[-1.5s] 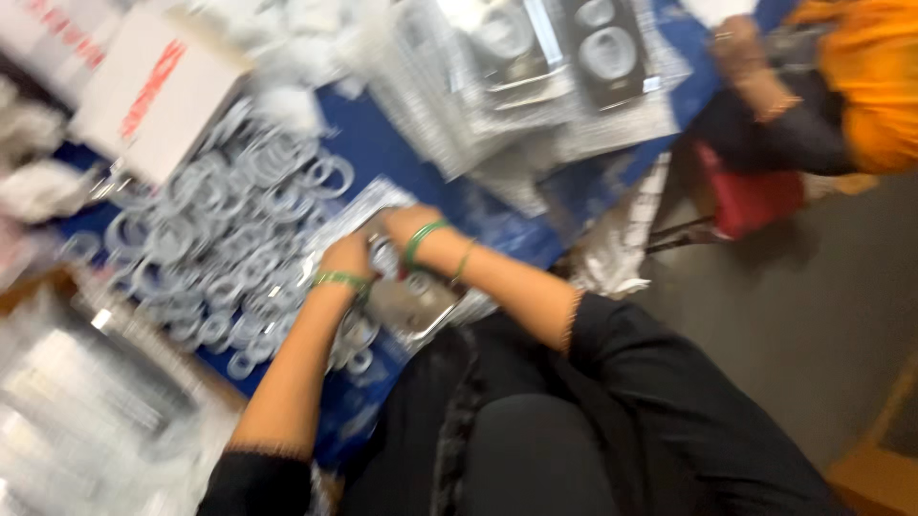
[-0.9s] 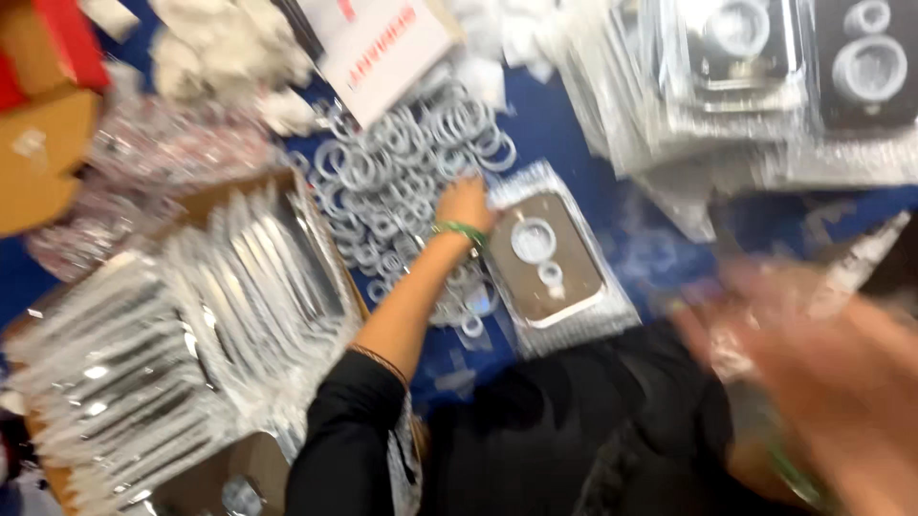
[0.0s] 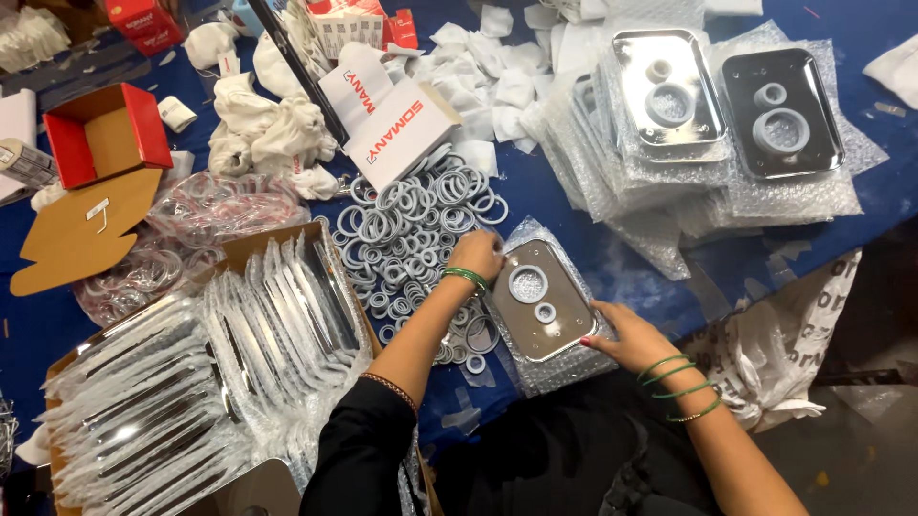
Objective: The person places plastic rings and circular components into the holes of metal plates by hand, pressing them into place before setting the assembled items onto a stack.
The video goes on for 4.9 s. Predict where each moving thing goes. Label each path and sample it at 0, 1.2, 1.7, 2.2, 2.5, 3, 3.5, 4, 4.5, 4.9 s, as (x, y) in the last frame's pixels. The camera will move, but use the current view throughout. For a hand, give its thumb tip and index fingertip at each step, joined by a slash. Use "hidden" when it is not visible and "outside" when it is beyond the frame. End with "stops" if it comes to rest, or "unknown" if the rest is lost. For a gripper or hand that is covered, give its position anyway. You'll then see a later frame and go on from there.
chrome plate with bubble wrap: (539, 300) (559, 279) (631, 194) (709, 102) hidden hidden hidden hidden hidden hidden
small grey plastic ring: hidden hidden hidden hidden hidden (545, 275) (540, 291) (542, 294) stops
left hand: (504, 258)/(498, 244) (517, 249)/(539, 226) (535, 257)/(525, 220) (464, 254)/(466, 242) (476, 228)/(473, 226) (548, 296)/(544, 273) (534, 288)/(528, 284) (540, 290)/(530, 283) (528, 292)/(518, 301) (538, 295)/(525, 290)
right hand: (583, 340)/(593, 301) (591, 278)/(592, 245) unknown

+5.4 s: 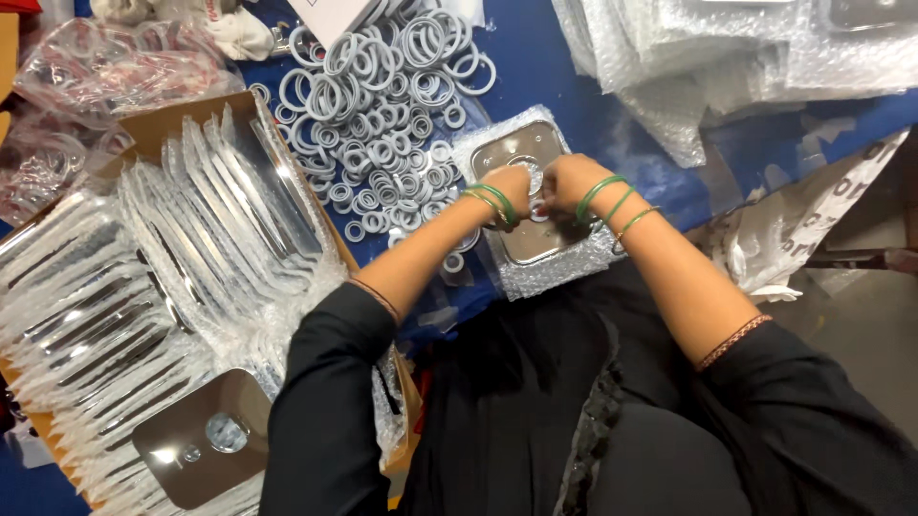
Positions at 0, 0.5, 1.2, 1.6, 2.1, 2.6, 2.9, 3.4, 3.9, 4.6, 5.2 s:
large grey plastic ring: hidden hidden (520, 166) (529, 167) (530, 168) (530, 167) (530, 165) (524, 174) (517, 198) hidden hidden
left hand: (536, 211)/(521, 203) (520, 184)/(509, 175) (524, 140)/(508, 140) (514, 161)/(508, 152) (517, 165)/(502, 156) (520, 178)/(505, 155) (520, 193)/(504, 150) (511, 170)/(501, 162) (502, 179)/(501, 174) (507, 188)/(509, 183) (506, 190)/(502, 182)
right hand: (546, 210)/(555, 198) (546, 212)/(553, 191) (533, 165)/(535, 153) (543, 158)/(552, 153) (542, 157)/(556, 154) (548, 176)/(555, 155) (544, 184)/(552, 151) (542, 183)/(525, 155) (533, 203)/(519, 167) (527, 188)/(530, 184) (518, 200)/(514, 189)

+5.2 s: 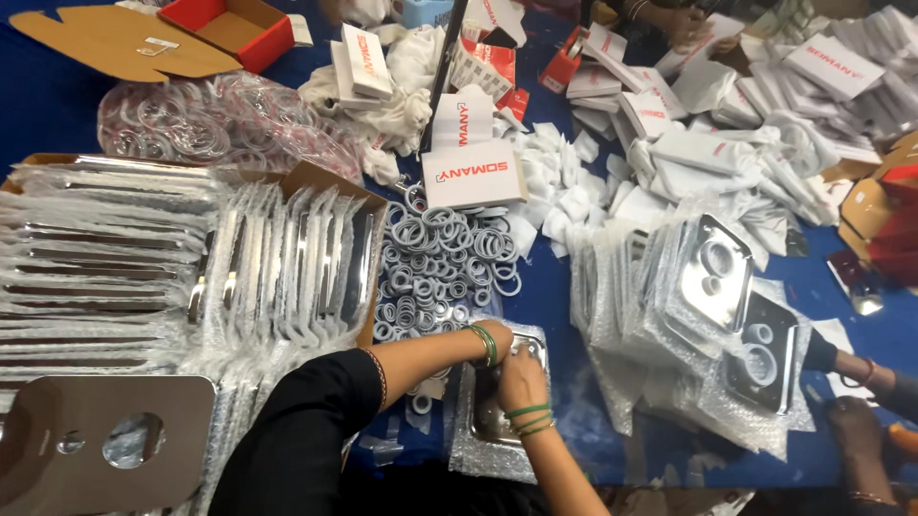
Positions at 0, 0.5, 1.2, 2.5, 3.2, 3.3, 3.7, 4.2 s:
chrome plate with bubble wrap: (505, 390) (505, 390) (505, 390) (532, 377) (534, 369) (535, 367) (538, 343) (741, 325)
small grey plastic ring: hidden hidden hidden (548, 384) (546, 379) (546, 378) (550, 355) (740, 335)
large grey plastic ring: hidden hidden (531, 356) (552, 354) (555, 350) (556, 347) (560, 324) (749, 304)
left hand: (495, 359)/(493, 352) (497, 363)/(493, 353) (516, 338)/(519, 313) (545, 315)/(536, 305) (549, 319)/(563, 312) (552, 318)/(566, 308) (546, 285)/(553, 275) (553, 287)/(556, 287)
right hand: (510, 369)/(509, 359) (499, 383)/(504, 351) (519, 372)/(531, 342) (560, 356)/(587, 341) (592, 359)/(581, 340) (585, 359)/(573, 342) (566, 360)/(580, 331) (783, 332)/(796, 320)

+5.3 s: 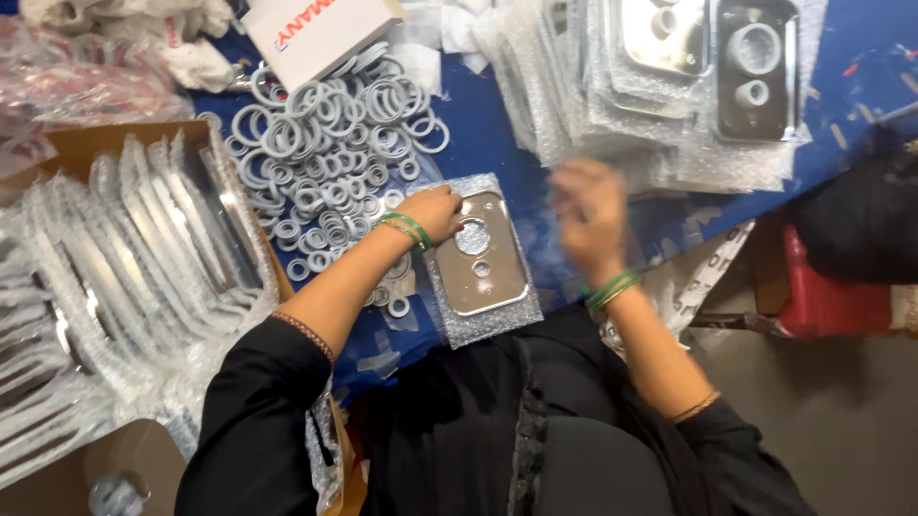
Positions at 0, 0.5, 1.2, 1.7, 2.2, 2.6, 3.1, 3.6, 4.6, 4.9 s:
large grey plastic ring: hidden hidden hidden (464, 227) (450, 257) (446, 262) stops
left hand: (461, 231)/(454, 213) (437, 195)/(440, 186) (405, 182)/(397, 175) (454, 215)/(452, 197) (437, 245)/(438, 233) (434, 253)/(436, 240) (433, 255)/(436, 245) (434, 249)/(434, 240) (427, 251)/(428, 238) (426, 249)/(428, 237)
right hand: (568, 200)/(560, 176) (451, 291)/(457, 239) (459, 289)/(451, 254) (452, 290)/(449, 256) (471, 256)/(462, 242) (462, 254)/(455, 239) (460, 250)/(448, 237) (456, 250)/(442, 232) (452, 252)/(439, 232) (452, 245)/(447, 233)

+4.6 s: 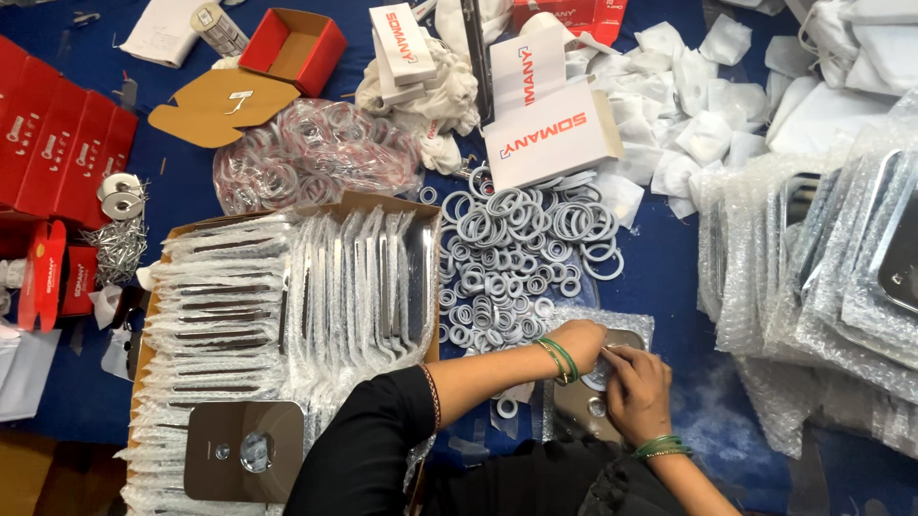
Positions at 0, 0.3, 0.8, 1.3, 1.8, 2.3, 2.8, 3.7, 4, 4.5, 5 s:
large grey plastic ring: (597, 373) (601, 372) (610, 370) (620, 364) (626, 363) (635, 356) (627, 361) (625, 351) (630, 347) (627, 333) (624, 328)
left hand: (590, 355)/(596, 342) (589, 354)/(597, 342) (591, 352)/(595, 340) (596, 347)/(604, 337) (604, 349)/(606, 335) (608, 342)/(606, 331) (600, 347)/(595, 336) (593, 356)/(589, 332) (595, 352)/(599, 328) (599, 347)/(602, 322) (598, 340)/(601, 319)
right hand: (613, 373)/(606, 349) (617, 365)/(616, 352) (623, 364)/(622, 351) (634, 362)/(635, 348) (649, 351)/(646, 335) (646, 354)/(644, 340) (640, 353)/(634, 349) (636, 355)/(642, 340) (641, 353)/(661, 347) (637, 350)/(655, 343) (629, 345)/(651, 342)

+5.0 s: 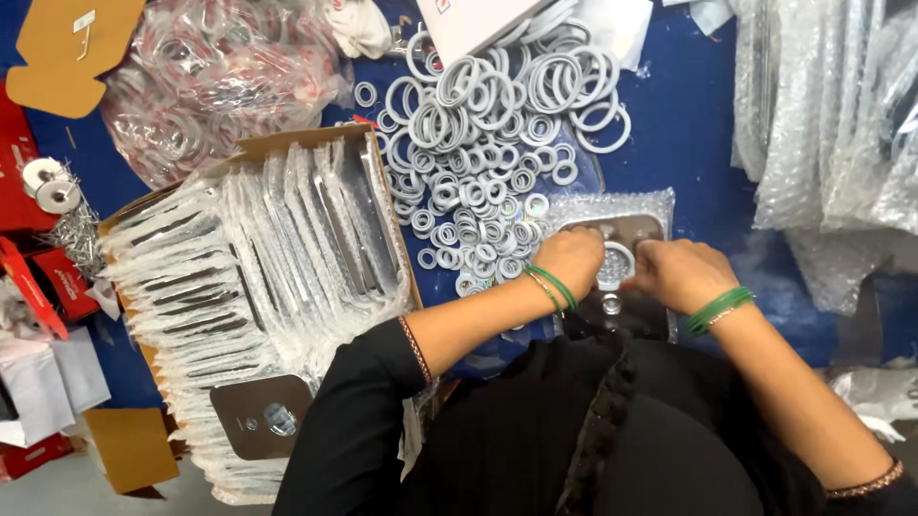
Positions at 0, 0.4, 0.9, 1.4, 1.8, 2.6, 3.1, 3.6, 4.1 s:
large grey plastic ring: (612, 265) (602, 282) (596, 295) (590, 307) (605, 300) (616, 294) stops
left hand: (587, 274)/(588, 248) (581, 284)/(584, 266) (589, 281)/(585, 274) (566, 321)/(569, 284) (576, 282)/(576, 267) (549, 191)/(556, 183) (615, 325)/(605, 315) (607, 318)/(595, 315) (602, 329)/(596, 325)
right hand: (622, 281)/(649, 270) (607, 307)/(633, 282) (605, 313)/(622, 287) (600, 331)/(620, 320) (632, 308)/(648, 310) (662, 321)/(672, 319) (651, 342)/(653, 337) (630, 332)/(644, 328) (627, 338)/(636, 335)

